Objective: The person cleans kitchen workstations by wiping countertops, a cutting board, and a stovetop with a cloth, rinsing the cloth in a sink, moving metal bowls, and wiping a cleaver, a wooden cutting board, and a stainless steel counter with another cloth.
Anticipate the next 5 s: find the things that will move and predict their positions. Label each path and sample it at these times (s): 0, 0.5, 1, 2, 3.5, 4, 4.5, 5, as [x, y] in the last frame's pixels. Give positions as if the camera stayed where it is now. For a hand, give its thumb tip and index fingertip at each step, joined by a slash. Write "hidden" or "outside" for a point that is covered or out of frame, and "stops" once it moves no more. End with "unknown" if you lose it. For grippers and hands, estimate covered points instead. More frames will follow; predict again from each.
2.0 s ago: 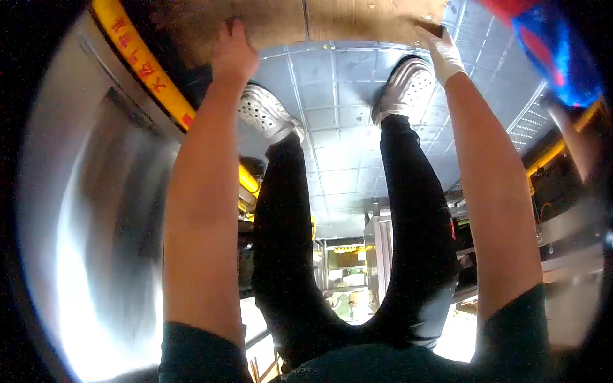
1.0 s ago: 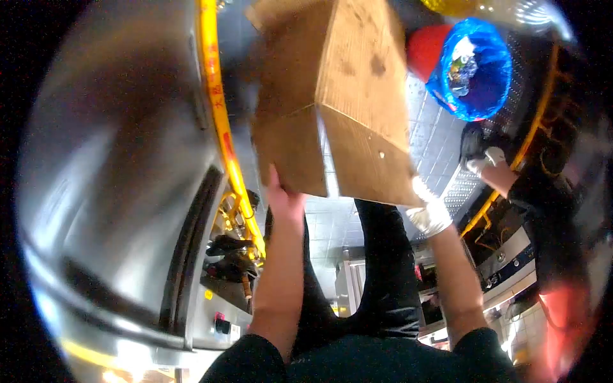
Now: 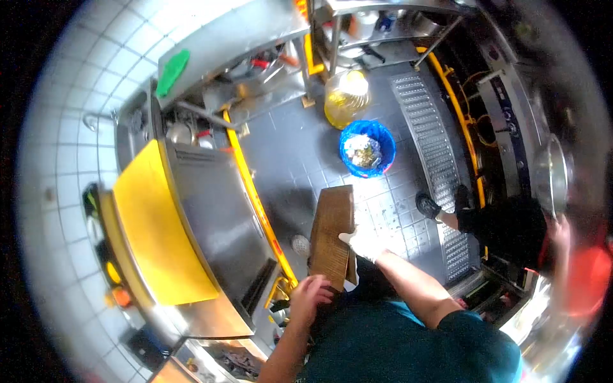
large flattened cardboard box: [332, 235] [351, 195] [324, 145] [318, 23] hidden [308, 2] stops
green cloth: [172, 73] [172, 73] [172, 73] [172, 73] [172, 73] [166, 78] [173, 75] [258, 44]
left hand: [323, 277]/[322, 273] [342, 254]/[329, 231] [307, 212]/[279, 181] [232, 179]/[223, 167] [217, 165]/[207, 168] [196, 216]/[187, 218] [172, 246]/[168, 244] [157, 202]/[158, 197]
right hand: [341, 235]/[347, 232] [339, 211]/[342, 200] [331, 152]/[336, 141] [332, 5]/[338, 2] outside [163, 70]/[154, 58] [146, 91]/[150, 77] [240, 44]/[239, 31]

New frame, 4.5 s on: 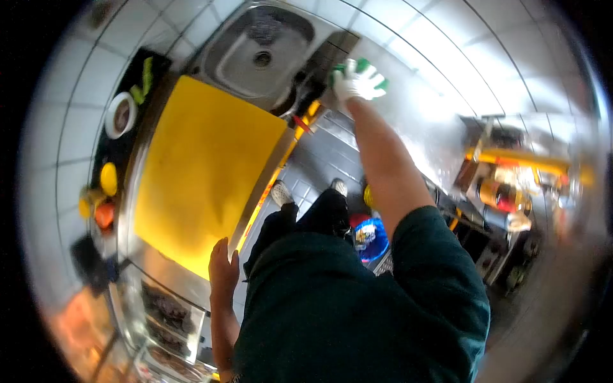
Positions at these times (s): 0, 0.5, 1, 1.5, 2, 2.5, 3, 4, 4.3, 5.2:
green cloth: [358, 77] [421, 159] [434, 132] [339, 78] [449, 126] [443, 177] [382, 58] [375, 94] [317, 104] [178, 253]
left hand: [235, 251]/[226, 239] [262, 220]/[259, 206] [254, 222]/[248, 209] [259, 232]/[250, 216] [268, 221]/[262, 206] [260, 217]/[259, 204] [254, 242]/[245, 232] [276, 201]/[269, 187] [272, 214]/[264, 206] [180, 258]/[164, 261]
right hand: [337, 71]/[353, 60] [421, 164]/[432, 151] [433, 124]/[447, 123] [343, 86]/[347, 66] [451, 124]/[462, 121] [446, 173]/[457, 176] [377, 58]/[390, 50] [373, 100]/[381, 79] [323, 115]/[314, 99] [269, 132]/[264, 112]

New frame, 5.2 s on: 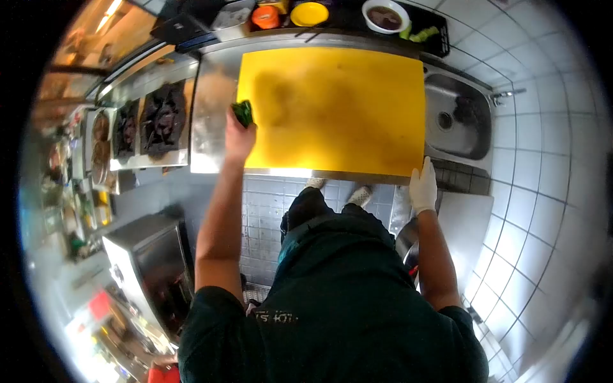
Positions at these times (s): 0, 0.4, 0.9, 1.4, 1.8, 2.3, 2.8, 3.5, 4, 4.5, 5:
green cloth: [242, 113] [310, 110] [295, 130] [406, 179] [244, 111] [362, 144] [201, 132] stops
yellow cutting board: [331, 110] [331, 110] [331, 110] [331, 110] [331, 110] [331, 110] [330, 104] [339, 85] [352, 75] [346, 64] [353, 64]
small cardboard piece: hidden hidden hidden hidden hidden hidden hidden [379, 146] [385, 163] [471, 286] [455, 283]
left hand: [252, 124]/[238, 105] [327, 125]/[325, 117] [316, 143]/[318, 129] [398, 172]/[408, 164] [270, 111]/[267, 102] [359, 155]/[364, 145] [286, 178]/[284, 141] [292, 120]/[319, 98] [287, 110]/[322, 89] [288, 91]/[325, 76] [288, 80]/[320, 63]
right hand: [414, 169]/[426, 157] [424, 169]/[415, 165] [443, 165]/[421, 166] [446, 164]/[420, 162] [427, 164]/[419, 160] [429, 160]/[418, 160] [420, 148]/[417, 156] [431, 143]/[437, 135] [386, 197]/[387, 178] [450, 302]/[465, 293] [407, 244]/[428, 234]

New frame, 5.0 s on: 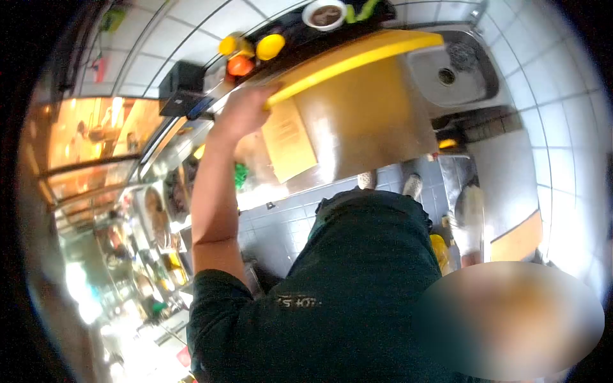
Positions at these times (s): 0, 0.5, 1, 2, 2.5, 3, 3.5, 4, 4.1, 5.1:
green cloth: [239, 174] [239, 174] [239, 174] [239, 174] [239, 174] [239, 174] [239, 174] [224, 173] [225, 172] [269, 107]
yellow cutting board: [321, 69] [317, 69] [326, 56] [391, 137] [496, 201] [509, 212] [510, 182] stops
small printed cardboard piece: [288, 140] [285, 143] [438, 153] [540, 193] [540, 193] hidden hidden hidden hidden hidden
left hand: [262, 109]/[279, 84] [255, 100]/[267, 86] [248, 101]/[267, 78] [341, 193]/[353, 167] [456, 232]/[474, 228] [481, 231]/[491, 233] [486, 215]/[495, 214] [237, 161]/[220, 176] [230, 163]/[214, 176] [271, 76]/[260, 77]
right hand: [449, 210]/[465, 190] [309, 185]/[294, 159] [457, 184]/[455, 165] [448, 151]/[440, 138] [499, 281]/[506, 261] [482, 271]/[489, 266] [495, 262]/[487, 250] [450, 172]/[457, 158] [421, 152]/[432, 137] [462, 151]/[465, 129]

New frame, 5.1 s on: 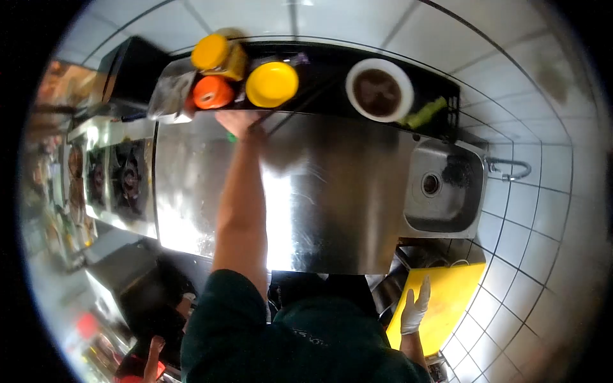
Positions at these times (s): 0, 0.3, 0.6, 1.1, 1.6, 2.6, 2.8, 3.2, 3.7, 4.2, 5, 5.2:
green cloth: [233, 135] [406, 162] [425, 182] [258, 140] [166, 221] [224, 212] [166, 218] [259, 199] [262, 237] [177, 181] [191, 229] [269, 232]
left hand: [254, 100]/[241, 92] [428, 165]/[434, 149] [420, 188]/[429, 168] [281, 134]/[274, 114] [170, 223]/[155, 224] [239, 228]/[227, 212] [177, 228]/[162, 221] [288, 218]/[267, 196] [285, 255]/[271, 233] [186, 177]/[166, 167] [201, 236]/[177, 226] [295, 264]/[281, 237]
right hand: [412, 292]/[426, 278] [430, 298]/[445, 287] [430, 301]/[445, 292] [401, 277]/[415, 261] [383, 265]/[393, 244] [400, 285]/[413, 264] [390, 284]/[403, 262] [421, 301]/[435, 284] [418, 299]/[429, 280] [362, 307]/[378, 289] [363, 330]/[377, 316] [346, 337]/[354, 325]

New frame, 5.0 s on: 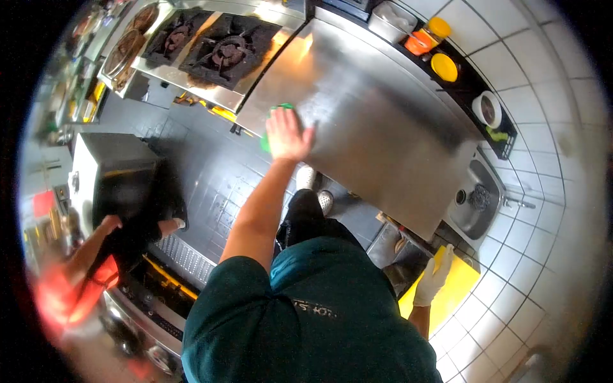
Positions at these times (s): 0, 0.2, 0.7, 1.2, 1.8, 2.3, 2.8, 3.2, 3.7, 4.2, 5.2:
green cloth: [278, 124] [360, 162] [258, 115] [189, 77] [145, 63] [137, 56] [185, 4] [252, 6] [264, 66] [271, 135] [439, 241]
left hand: [312, 127]/[288, 107] [385, 192]/[386, 164] [280, 133]/[290, 117] [185, 88]/[190, 75] [146, 67]/[146, 63] [136, 54]/[137, 54] [199, 2]/[188, 1] [263, 13]/[257, 3] [253, 80]/[266, 71] [253, 146]/[270, 143] [435, 240]/[441, 241]
right hand: [433, 260]/[449, 247] [424, 261]/[440, 244] [364, 226]/[378, 204] [262, 194]/[274, 171] [277, 138]/[293, 117] [236, 132]/[254, 121] [201, 182]/[218, 181] [185, 208]/[200, 207] [226, 278]/[241, 280] [275, 301]/[290, 305] [427, 293]/[446, 291]

